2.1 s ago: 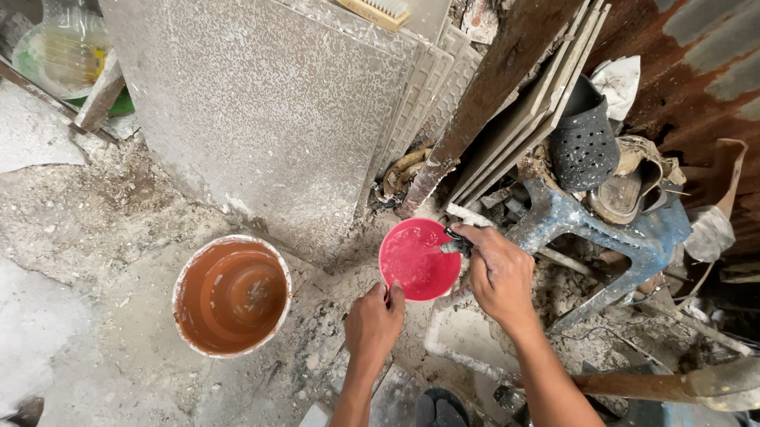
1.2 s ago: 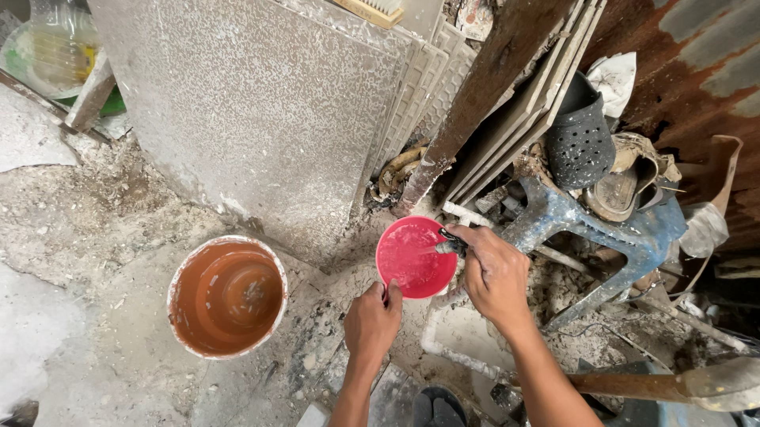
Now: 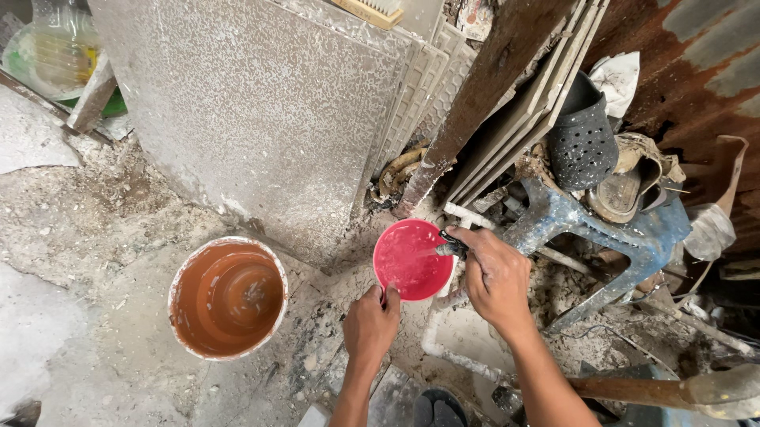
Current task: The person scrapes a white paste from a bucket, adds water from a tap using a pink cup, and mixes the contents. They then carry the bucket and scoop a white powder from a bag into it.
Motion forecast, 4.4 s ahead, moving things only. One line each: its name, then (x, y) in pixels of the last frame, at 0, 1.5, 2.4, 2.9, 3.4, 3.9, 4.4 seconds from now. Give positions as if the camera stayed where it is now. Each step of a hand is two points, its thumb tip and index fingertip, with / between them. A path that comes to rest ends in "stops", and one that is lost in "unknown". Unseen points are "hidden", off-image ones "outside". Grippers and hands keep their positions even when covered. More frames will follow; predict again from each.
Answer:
pink plastic cup with handle: (413, 260) (414, 261) (415, 258) (421, 255) (417, 257) (331, 261) (233, 296)
black tap handle: (452, 240) (451, 240) (451, 242) (454, 249) (468, 249) (471, 242) (471, 242)
left hand: (392, 290)/(390, 308) (393, 290)/(390, 309) (394, 285)/(390, 306) (399, 284)/(398, 307) (394, 284)/(390, 302) (316, 297)/(317, 319) (244, 325)/(244, 339)
right hand: (478, 250)/(455, 231) (477, 252)/(453, 229) (479, 253)/(454, 233) (485, 253)/(451, 242) (489, 255)/(473, 278) (430, 339)/(425, 357) (297, 311)/(303, 300)

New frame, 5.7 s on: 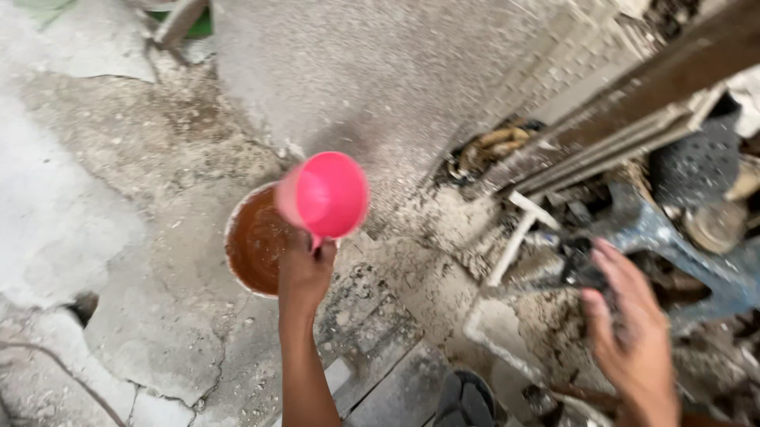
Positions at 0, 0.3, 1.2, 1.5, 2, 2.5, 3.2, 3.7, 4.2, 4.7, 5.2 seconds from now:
pink plastic cup with handle: (325, 196) (482, 242) (479, 237) (474, 237) (477, 237) (472, 238) (472, 238) (473, 240) (466, 239) stops
black tap handle: (578, 248) (578, 248) (552, 231) stops
left hand: (329, 240)/(328, 241) (457, 279)/(446, 282) (460, 273)/(447, 284) (453, 267)/(441, 279) (450, 264)/(438, 276) (445, 265)/(435, 279) (445, 265)/(437, 282) (446, 267)/(436, 278) (440, 268)/(432, 280) stops
right hand: (582, 291)/(593, 254) (525, 241)/(551, 215) (570, 229)/(560, 217) (573, 238)/(553, 220) (575, 244)/(555, 220) stops

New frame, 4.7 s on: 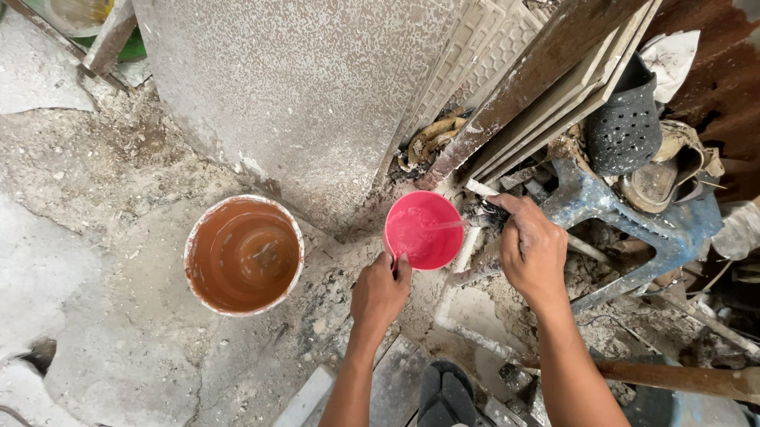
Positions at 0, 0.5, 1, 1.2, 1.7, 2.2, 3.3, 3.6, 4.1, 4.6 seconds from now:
pink plastic cup with handle: (424, 230) (425, 231) (426, 233) (426, 234) (426, 233) (388, 228) (207, 232) outside outside outside
black tap handle: (492, 209) (493, 210) (493, 215) (494, 218) (493, 224) (520, 221) hidden hidden hidden hidden
left hand: (401, 261)/(397, 275) (403, 263)/(398, 274) (406, 262)/(399, 275) (405, 263)/(400, 277) (404, 265)/(400, 279) (378, 264)/(371, 277) (235, 280)/(227, 270) (290, 113)/(298, 76) outside (199, 253)/(189, 252)
right hand: (519, 223)/(495, 200) (521, 220)/(496, 200) (522, 222)/(497, 204) (521, 221)/(497, 207) (523, 224)/(493, 216) (540, 235)/(522, 238) (350, 236)/(341, 229) (423, 282)/(401, 260) (416, 297)/(391, 282) (287, 243)/(306, 225)

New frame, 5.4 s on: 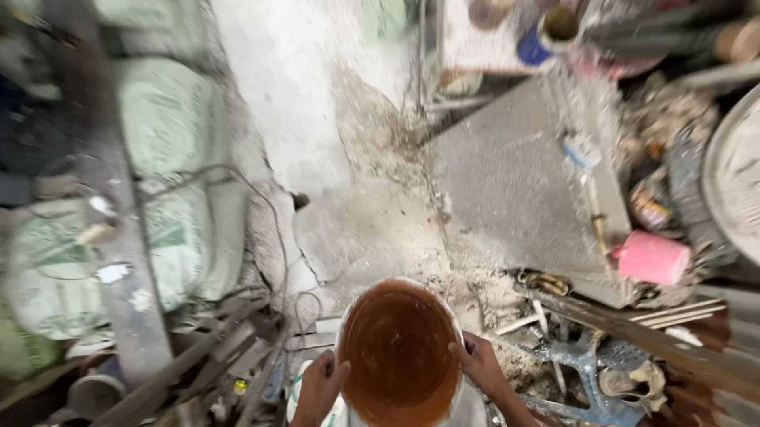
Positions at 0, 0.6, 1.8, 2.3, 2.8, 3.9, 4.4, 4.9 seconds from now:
orange-brown bucket with white rim: (399, 353) (287, 121) outside outside outside outside outside outside
left hand: (345, 364)/(332, 375) (213, 157)/(202, 175) outside outside outside outside outside outside
right hand: (451, 339)/(453, 349) (384, 102)/(384, 131) outside outside outside outside outside outside

